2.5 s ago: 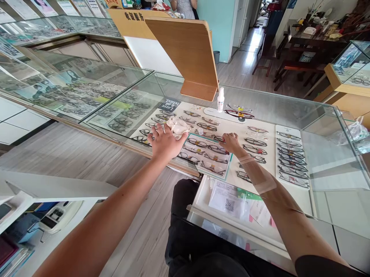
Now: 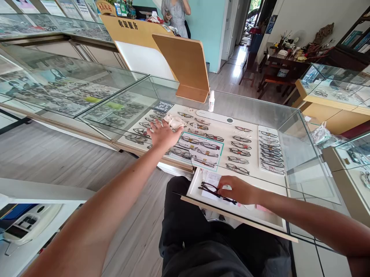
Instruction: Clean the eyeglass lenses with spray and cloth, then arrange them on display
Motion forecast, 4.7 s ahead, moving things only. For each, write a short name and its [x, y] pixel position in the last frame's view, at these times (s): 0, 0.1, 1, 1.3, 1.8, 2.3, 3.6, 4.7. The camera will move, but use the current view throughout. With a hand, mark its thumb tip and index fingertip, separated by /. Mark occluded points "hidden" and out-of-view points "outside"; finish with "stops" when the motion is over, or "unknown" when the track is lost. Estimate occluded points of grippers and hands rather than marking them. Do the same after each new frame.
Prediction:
cream cleaning cloth: [174, 122] [174, 121] [172, 123] [172, 123] [171, 123] [172, 122] [173, 120] [186, 164]
dark glasses with yellow tag: [215, 192] [214, 190] [217, 130] [217, 127] [220, 124] [217, 127] stops
left hand: [181, 126]/[162, 120] [181, 126]/[162, 120] [178, 128]/[160, 122] [178, 128]/[160, 122] [178, 128]/[160, 121] [178, 128]/[160, 122] [180, 125]/[163, 118] [190, 162]/[185, 161]
right hand: [219, 191]/[218, 194] [218, 189]/[218, 192] [219, 130]/[218, 131] [220, 132]/[218, 133] [223, 126]/[220, 123] [221, 129]/[218, 124] [209, 159]/[207, 160] [255, 156]/[258, 163]

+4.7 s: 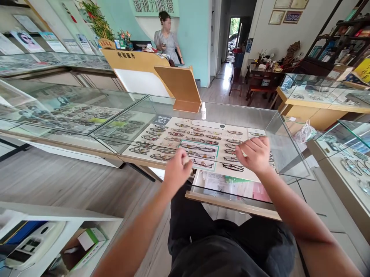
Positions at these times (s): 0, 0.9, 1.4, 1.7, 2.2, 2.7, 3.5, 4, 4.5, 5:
cream cleaning cloth: [186, 160] [171, 192] hidden hidden hidden [160, 179] [135, 180] [131, 173] [94, 189] [120, 128]
left hand: [189, 159]/[185, 157] [172, 177]/[172, 182] unknown
right hand: [237, 144]/[241, 150] [232, 165]/[233, 152] [233, 165]/[232, 149] [234, 164]/[234, 149] [233, 164]/[236, 148] [235, 163]/[243, 149] [236, 162]/[246, 150] [235, 163]/[246, 153] [179, 161]/[182, 166] [169, 170]/[173, 169]

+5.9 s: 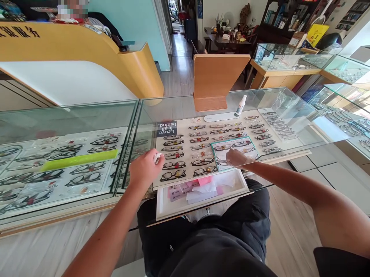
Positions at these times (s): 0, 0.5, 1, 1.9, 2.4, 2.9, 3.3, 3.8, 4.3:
cream cleaning cloth: [157, 157] [157, 173] [149, 161] [149, 158] stops
black-framed glasses: [227, 161] [221, 182] [225, 163] [227, 150] [230, 149] stops
left hand: [161, 155]/[157, 159] [161, 166]/[159, 168] [155, 159]/[152, 162] [153, 155]/[151, 158] [153, 155]/[152, 157] [153, 156]/[151, 159] [153, 156]/[151, 159] [153, 156]/[151, 160] [145, 155]/[141, 150]
right hand: [225, 164]/[225, 159] [225, 183]/[224, 181] [228, 165]/[229, 167] [234, 151]/[234, 151] [234, 142]/[227, 137] [230, 140]/[222, 130] [230, 138]/[221, 130] [227, 142]/[220, 134] [204, 179]/[207, 179]

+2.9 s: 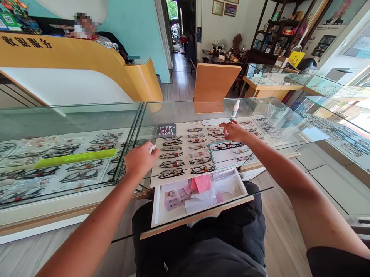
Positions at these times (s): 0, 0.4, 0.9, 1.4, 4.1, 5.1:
thin dark glasses with orange tag: hidden hidden hidden hidden [226, 156] [225, 125]
left hand: [155, 149]/[153, 152] [155, 149]/[152, 153] [155, 149]/[152, 153] [149, 147]/[145, 142] [226, 163]/[225, 163] [223, 129]/[220, 129]
right hand: [226, 138]/[219, 129] [226, 135]/[218, 128] [224, 137]/[217, 130] [203, 164]/[206, 165] [268, 141]/[266, 138] [257, 131]/[257, 131]

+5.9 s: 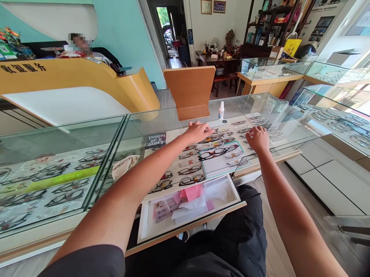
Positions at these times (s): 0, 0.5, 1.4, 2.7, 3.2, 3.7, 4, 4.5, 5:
dark glasses with red tag: [186, 148] [186, 148] [186, 148] [186, 148] [186, 148] [181, 179] [176, 208] [203, 123] [207, 122]
left hand: [213, 131]/[209, 133] [214, 134]/[209, 133] [180, 180]/[181, 165] [146, 169]/[140, 159] [147, 167]/[142, 157] [149, 164]/[143, 156] stops
right hand: [248, 134]/[249, 133] [249, 133]/[249, 133] [197, 191]/[204, 191] unknown

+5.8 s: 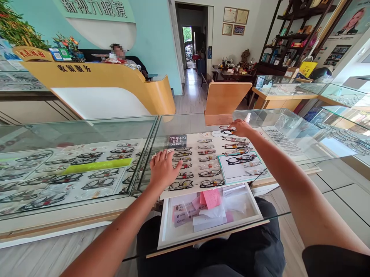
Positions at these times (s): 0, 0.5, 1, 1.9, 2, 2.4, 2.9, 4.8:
black round-framed glasses: [212, 183] [212, 183] [211, 182] [204, 209] [203, 197] [206, 162] [208, 160] [212, 158]
right hand: [233, 131]/[229, 128] [211, 218]/[211, 217] [213, 185]/[213, 181] [211, 214]/[212, 211] [210, 199]/[212, 198] [213, 163]/[213, 164] [212, 162]/[211, 162] [207, 185]/[206, 180]

